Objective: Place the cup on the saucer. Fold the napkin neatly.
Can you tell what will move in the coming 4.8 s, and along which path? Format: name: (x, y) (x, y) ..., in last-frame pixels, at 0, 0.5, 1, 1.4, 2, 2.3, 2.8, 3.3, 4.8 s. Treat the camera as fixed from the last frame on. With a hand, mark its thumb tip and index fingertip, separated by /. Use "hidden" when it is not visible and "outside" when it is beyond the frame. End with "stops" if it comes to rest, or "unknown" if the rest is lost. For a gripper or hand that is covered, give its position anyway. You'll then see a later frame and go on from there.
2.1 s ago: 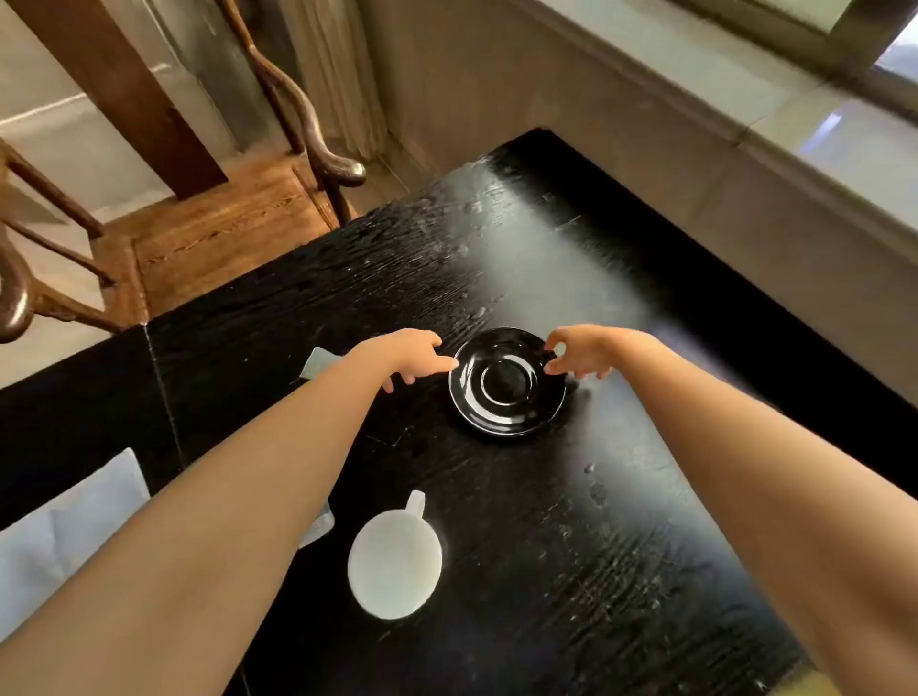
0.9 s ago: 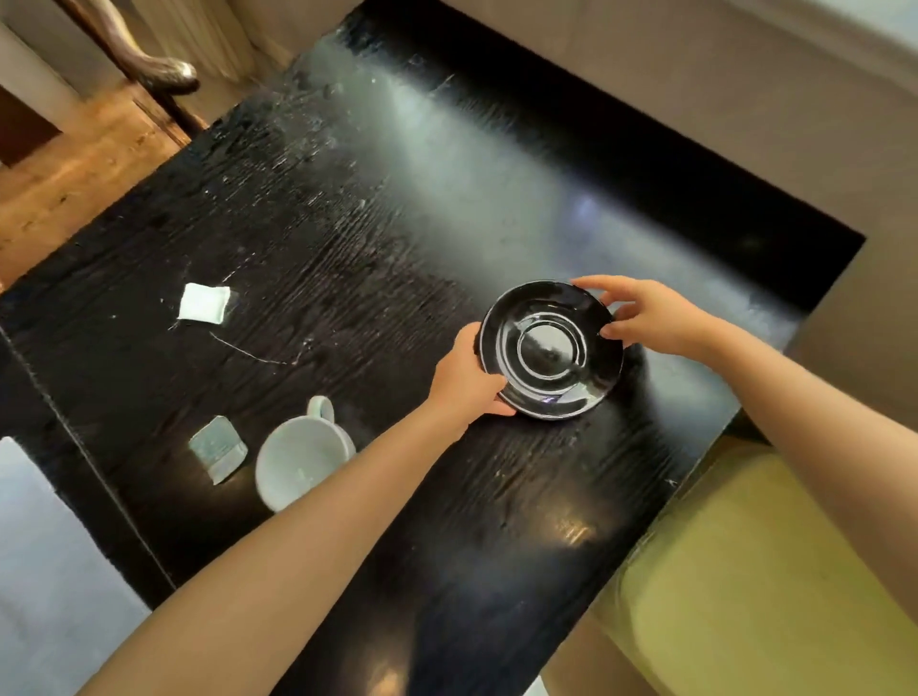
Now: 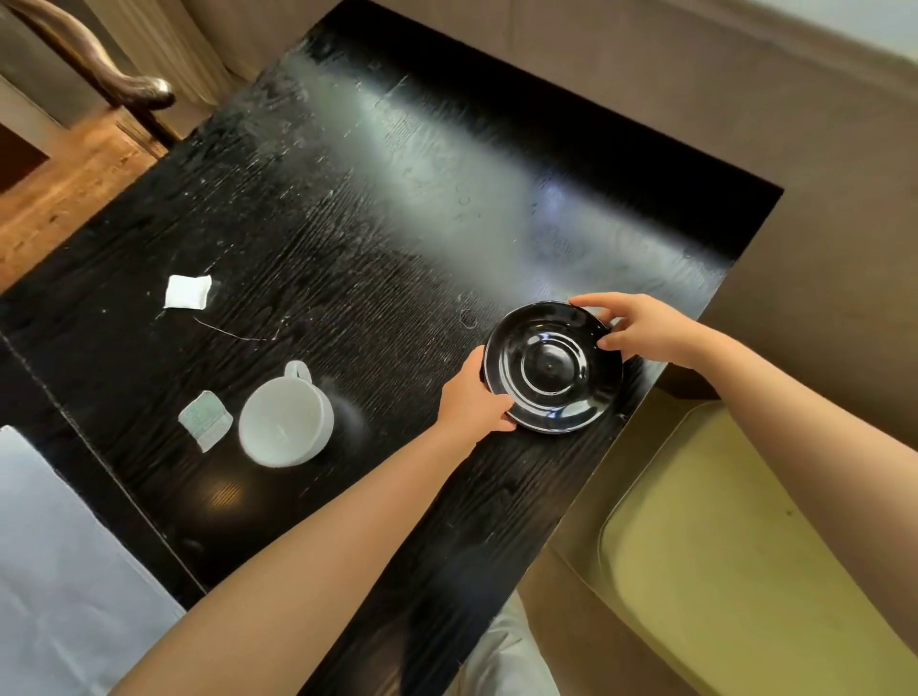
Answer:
white cup: (285, 422) (285, 422) (285, 422) (289, 421) (353, 374) (472, 345) (555, 356) (555, 357) hidden
left hand: (511, 400)/(503, 350) (426, 384)/(416, 359) (304, 503)/(285, 469) (315, 457)/(256, 422) (371, 416)/(322, 362) (476, 392)/(438, 323) (551, 403)/(524, 331) (554, 402)/(528, 335) (18, 636)/(5, 604)
right hand: (604, 339)/(569, 302) (509, 334)/(492, 305) (346, 365)/(320, 344) (311, 364)/(294, 375) (383, 326)/(367, 329) (512, 309)/(496, 303) (595, 327)/(580, 326) (593, 323)/(576, 320) (103, 552)/(102, 529)

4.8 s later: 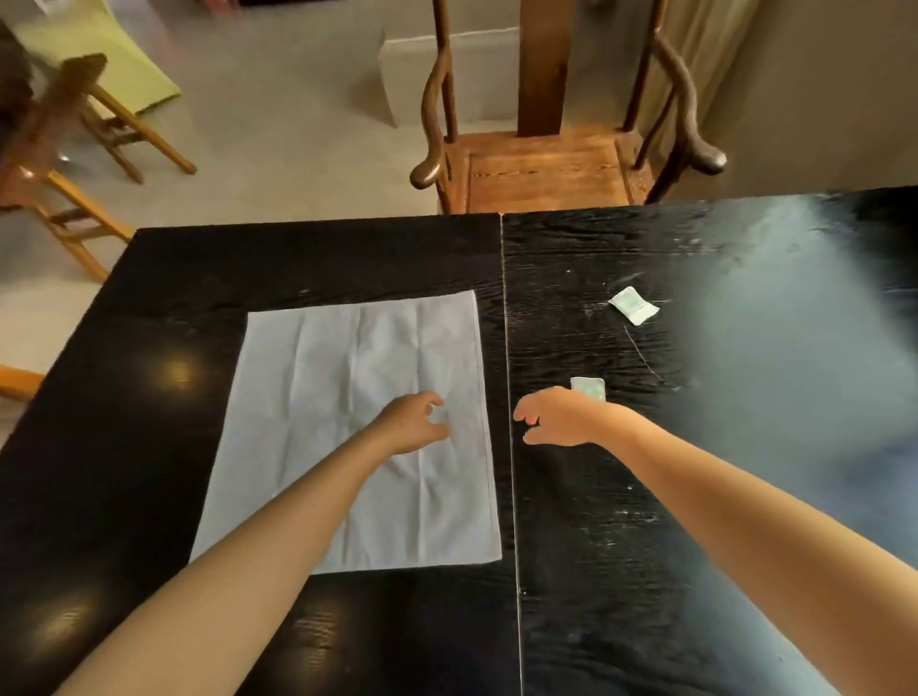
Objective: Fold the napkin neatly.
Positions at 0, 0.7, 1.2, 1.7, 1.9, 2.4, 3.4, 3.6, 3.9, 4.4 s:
white cloth napkin: (356, 423) (356, 423) (356, 423) (356, 423) (356, 423) (356, 423) (360, 417) (356, 397) (360, 370) (377, 363)
left hand: (450, 429)/(441, 399) (332, 420)/(328, 397) (345, 409)/(336, 382) (312, 344)/(303, 318) (294, 348)/(281, 325) (286, 482)/(272, 446) (212, 531)/(221, 520) (203, 478)/(207, 474) (204, 345)/(212, 332) (244, 310)/(246, 312)
right hand: (523, 433)/(515, 412) (353, 425)/(359, 388) (435, 387)/(460, 356) (413, 332)/(423, 306) (444, 331)/(459, 304) (369, 460)/(380, 422) (483, 536)/(472, 532) (472, 455)/(474, 456) (464, 329)/(463, 342) (473, 293)/(474, 309)

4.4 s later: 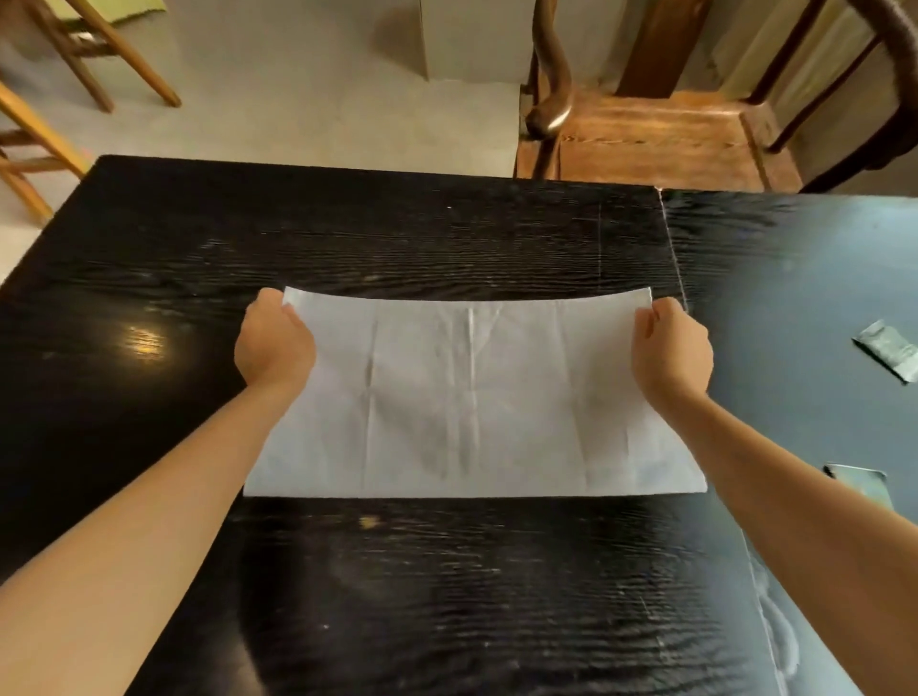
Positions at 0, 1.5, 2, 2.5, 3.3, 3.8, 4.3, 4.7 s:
white cloth napkin: (472, 396) (514, 404) (542, 407) (546, 408) (546, 408) (546, 408) (542, 411) (550, 378)
left hand: (277, 302)/(278, 305) (330, 301)/(338, 300) (356, 303)/(366, 313) (417, 338)/(404, 295) (489, 404)/(465, 358) (433, 483)/(405, 406) (339, 490)/(388, 442) (346, 371)/(357, 376)
right hand: (658, 309)/(654, 333) (685, 310)/(682, 307) (414, 363)/(429, 312) (476, 358)/(488, 317) (538, 413)/(544, 363) (632, 465)/(634, 398) (770, 511)/(720, 452) (760, 382)/(769, 398)

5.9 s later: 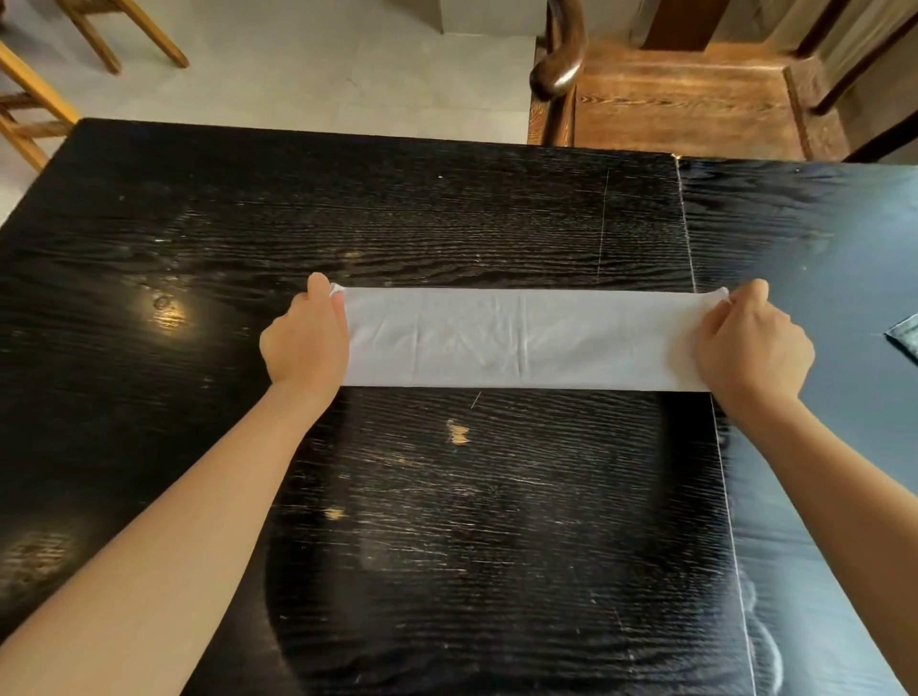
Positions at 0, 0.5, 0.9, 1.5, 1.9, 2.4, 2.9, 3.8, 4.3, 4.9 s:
white cloth napkin: (522, 339) (521, 342) (522, 343) (524, 345) (524, 345) (524, 345) (508, 345) (484, 347) (468, 343) (466, 345)
left hand: (334, 290)/(317, 291) (326, 291)/(313, 298) (333, 299)/(316, 297) (451, 309)/(454, 263) (441, 338)/(408, 283) (419, 337)/(387, 280) (562, 350)/(559, 294) (568, 346)/(566, 294) (501, 333)/(499, 283) (553, 374)/(544, 318)
right hand: (737, 296)/(744, 309) (739, 308)/(743, 320) (731, 309)/(736, 320) (533, 301)/(524, 268) (534, 341)/(538, 293) (674, 336)/(698, 287) (711, 360)/(739, 357) (626, 341)/(621, 294) (546, 380)/(540, 340) (559, 349)/(554, 295)

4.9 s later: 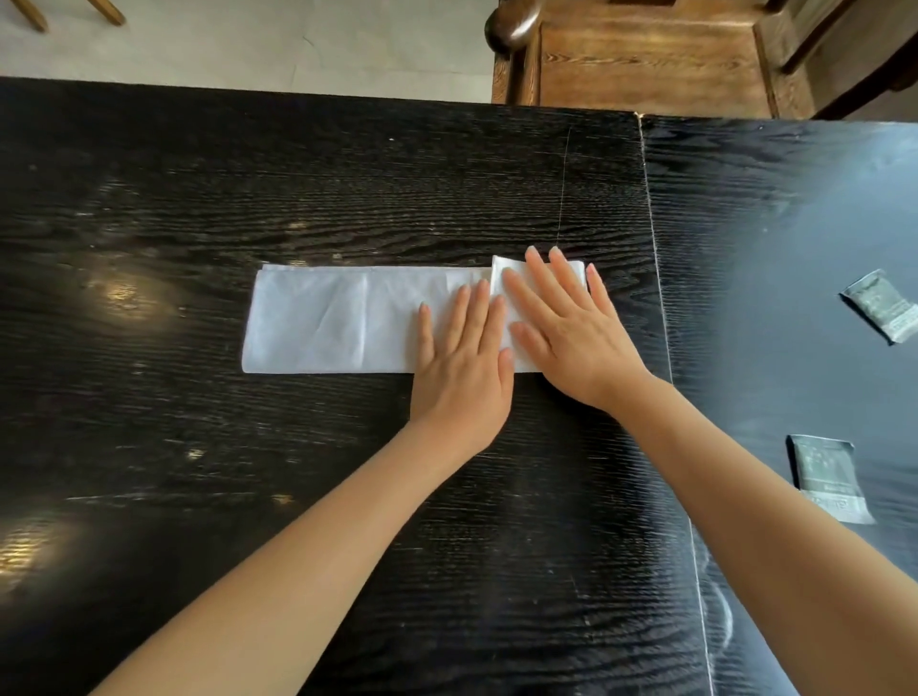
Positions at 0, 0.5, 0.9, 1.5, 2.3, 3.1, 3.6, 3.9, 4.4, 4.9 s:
white cloth napkin: (419, 319) (424, 318) (434, 317) (477, 316) (473, 372) (475, 370) (469, 359) (444, 343) (427, 324) (428, 325)
left hand: (509, 345)/(500, 288) (297, 312)/(229, 272) (285, 261)/(290, 269) (490, 334)/(441, 282) (447, 349)/(413, 300) (551, 506)/(514, 412) (477, 449)/(487, 407) (404, 352)/(427, 352) (360, 287)/(365, 306) (363, 293)/(339, 269)
right hand: (516, 320)/(510, 263) (502, 334)/(505, 267) (502, 334)/(506, 266) (503, 333)/(508, 266) (493, 312)/(487, 259) (598, 426)/(549, 375) (569, 405)/(544, 374) (510, 350)/(501, 343) (475, 294)/(483, 313) (488, 291)/(491, 290)

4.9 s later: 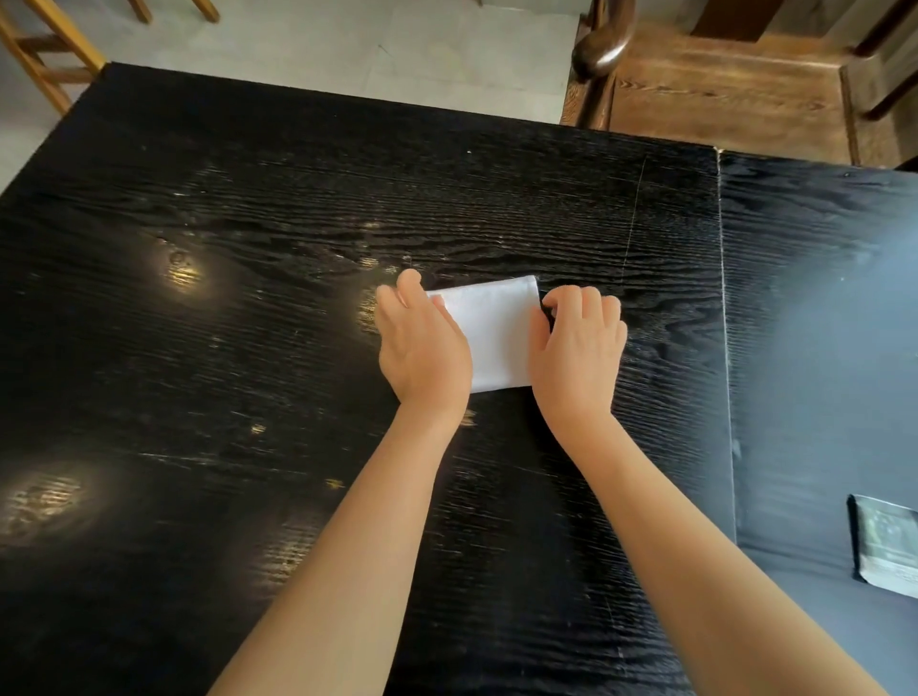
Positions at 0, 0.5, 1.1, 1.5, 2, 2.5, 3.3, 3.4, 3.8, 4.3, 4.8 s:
white cloth napkin: (488, 334) (480, 344) (489, 359) (559, 356) (583, 417) (705, 451) hidden hidden hidden hidden outside
left hand: (431, 297)/(411, 271) (462, 313)/(453, 264) (498, 308)/(484, 271) (567, 293)/(570, 278) (573, 315)/(585, 317) (717, 322)/(727, 344) unknown
right hand: (552, 309)/(554, 308) (483, 322)/(491, 267) (531, 337)/(527, 282) (644, 323)/(619, 300) (647, 343)/(635, 362) (803, 355)/(799, 420) unknown

